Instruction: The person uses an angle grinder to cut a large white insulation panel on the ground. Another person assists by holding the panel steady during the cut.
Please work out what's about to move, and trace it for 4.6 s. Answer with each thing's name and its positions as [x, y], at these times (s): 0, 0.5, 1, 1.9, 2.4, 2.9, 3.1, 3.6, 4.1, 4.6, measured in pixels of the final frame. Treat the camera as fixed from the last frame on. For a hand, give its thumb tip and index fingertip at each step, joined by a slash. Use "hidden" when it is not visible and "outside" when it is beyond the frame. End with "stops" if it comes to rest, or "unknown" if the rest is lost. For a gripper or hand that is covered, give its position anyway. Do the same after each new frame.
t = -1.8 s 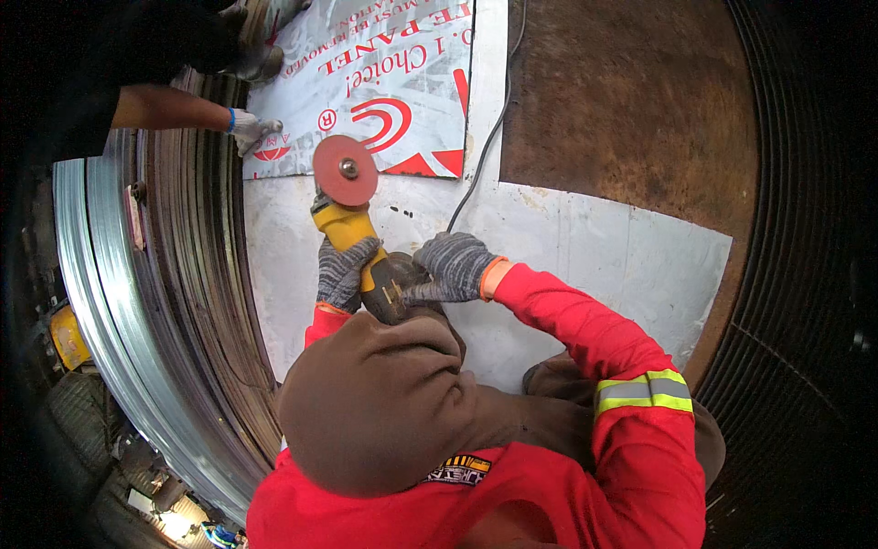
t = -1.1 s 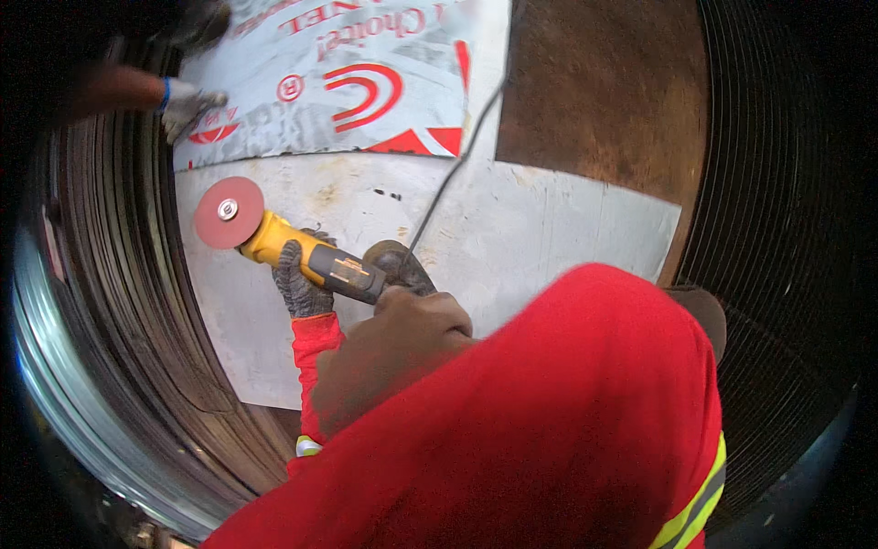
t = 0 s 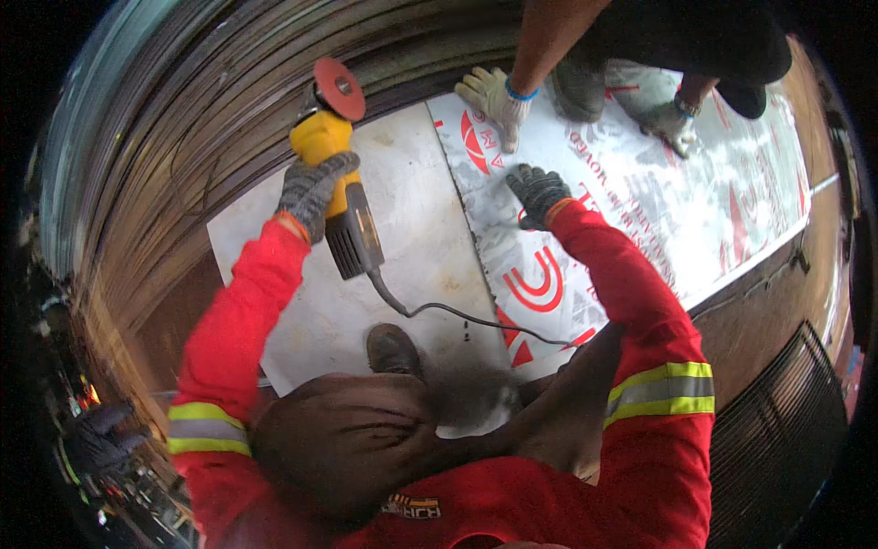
yellow angle grinder with red disc: [333, 165] [396, 150] stops
left hand: [352, 157]/[344, 150] [413, 153]/[397, 150] [415, 146]/[401, 147] [412, 147]/[399, 147] [416, 147]/[402, 146] [415, 147]/[400, 147] [418, 147]/[402, 146] [421, 149]/[402, 151] stops
right hand: [519, 227]/[505, 180] [384, 226]/[400, 204] [380, 208]/[405, 189] [383, 206]/[404, 189] [385, 203]/[402, 187] [384, 206]/[400, 189] [386, 206]/[402, 188] [380, 210]/[396, 194] stops

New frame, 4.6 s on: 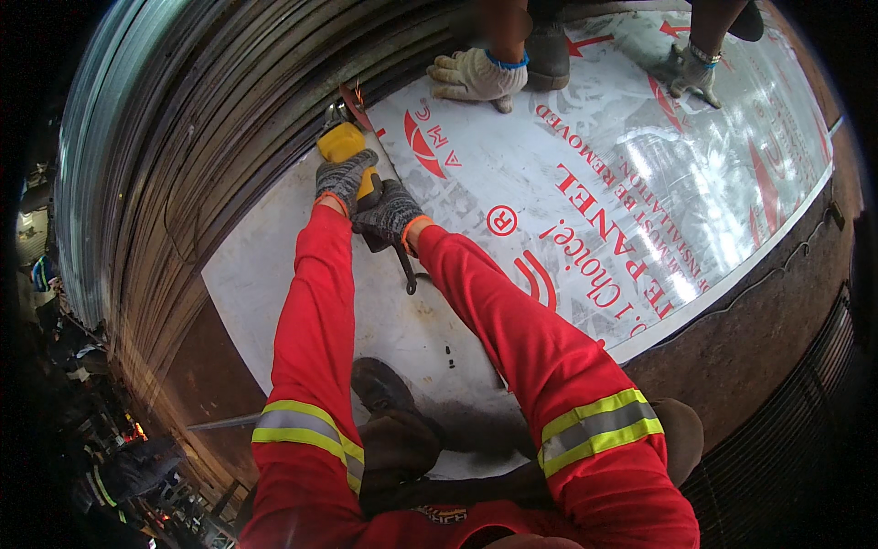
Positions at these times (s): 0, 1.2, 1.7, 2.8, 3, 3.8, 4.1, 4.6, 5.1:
yellow angle grinder with red disc: [347, 152] [349, 157] [351, 162] [353, 169] [357, 168] [356, 177] [359, 178] [363, 182] [364, 188]
left hand: [372, 149]/[360, 156] [375, 156]/[362, 160] [377, 160]/[362, 165] [380, 168]/[364, 173] [381, 169]/[366, 175] [383, 177]/[365, 180] [386, 178]/[369, 182] [390, 183]/[372, 184] [392, 188]/[375, 190]
right hand: [348, 225]/[369, 198] [353, 232]/[374, 205] [356, 237]/[374, 209] [358, 245]/[376, 217] [358, 246]/[379, 219] [358, 254]/[379, 226] [360, 255]/[382, 227] [363, 258]/[383, 231] [365, 264]/[386, 235]

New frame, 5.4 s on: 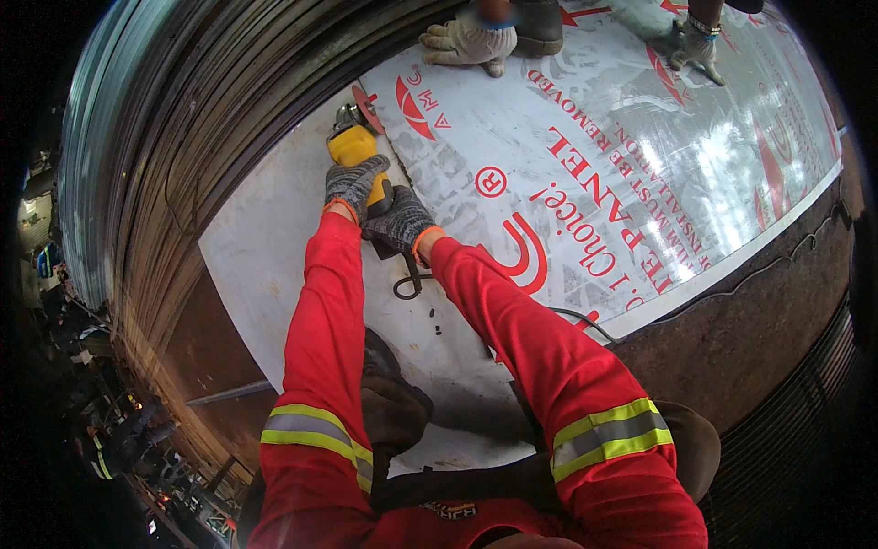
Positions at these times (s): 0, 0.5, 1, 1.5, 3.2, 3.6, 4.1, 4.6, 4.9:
yellow angle grinder with red disc: [358, 155] [359, 160] [363, 165] [364, 171] [373, 198] [380, 205] [382, 210] [385, 217] [383, 225]
left hand: [384, 155]/[368, 158] [386, 160]/[370, 161] [389, 167]/[373, 168] [391, 172]/[375, 173] [403, 199]/[389, 197] [407, 208]/[393, 205] [408, 212]/[393, 209] [413, 218]/[396, 214] [412, 227]/[396, 224]
right hand: [356, 230]/[380, 204] [361, 237]/[385, 208] [365, 240]/[388, 214] [367, 247]/[390, 220] [378, 275]/[398, 246] [383, 284]/[404, 253] [385, 292]/[406, 260] [388, 295]/[409, 263] [388, 306]/[408, 274]

